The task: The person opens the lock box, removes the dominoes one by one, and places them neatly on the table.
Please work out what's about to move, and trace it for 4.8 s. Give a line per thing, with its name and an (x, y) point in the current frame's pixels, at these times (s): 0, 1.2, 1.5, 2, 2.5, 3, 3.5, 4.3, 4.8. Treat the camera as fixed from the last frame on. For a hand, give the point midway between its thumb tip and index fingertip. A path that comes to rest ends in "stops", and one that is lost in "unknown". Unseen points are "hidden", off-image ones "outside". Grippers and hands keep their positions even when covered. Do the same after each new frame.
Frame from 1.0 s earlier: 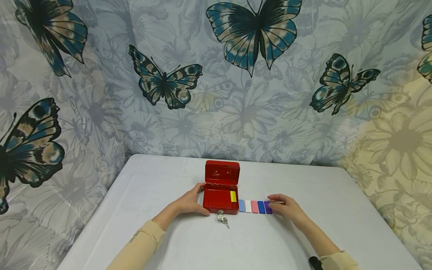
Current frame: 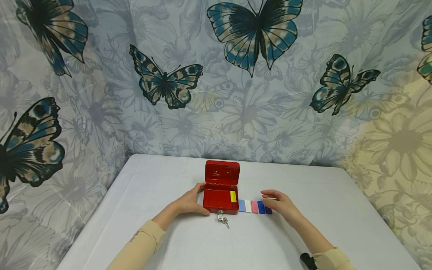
yellow domino: (233, 197) (233, 197) (233, 197) (233, 197) (233, 197) (233, 197) hidden hidden (224, 195)
right hand: (268, 197) (252, 191) (248, 191) (242, 192) (235, 194) (231, 195) (230, 196) (227, 198) (226, 195)

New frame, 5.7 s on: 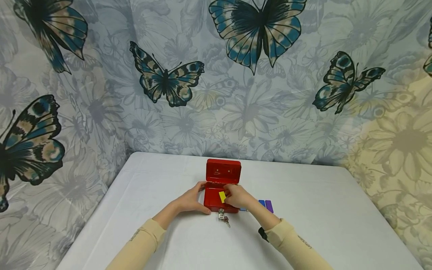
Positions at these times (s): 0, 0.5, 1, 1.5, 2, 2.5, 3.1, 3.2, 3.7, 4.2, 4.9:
yellow domino: (222, 197) (219, 197) (215, 198) (213, 198) (212, 198) (212, 197) (212, 197) (212, 197) (214, 196) (215, 194) (218, 191)
right hand: (230, 196) (226, 198) (223, 198) (220, 198) (218, 198) (216, 199) (216, 199) (216, 199) (218, 198) (219, 196) (222, 193)

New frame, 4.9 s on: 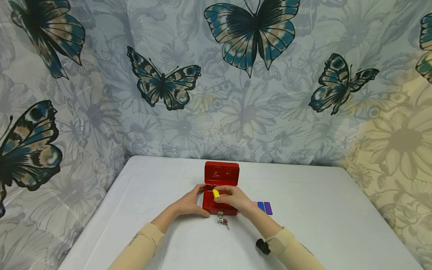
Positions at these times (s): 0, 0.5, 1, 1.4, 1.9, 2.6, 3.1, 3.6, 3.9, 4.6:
yellow domino: (216, 194) (225, 192) (236, 193) (245, 195) (257, 198) (270, 201) (276, 203) (275, 205) stops
right hand: (220, 195) (230, 194) (242, 194) (252, 196) (263, 199) (276, 203) (281, 205) (280, 208) stops

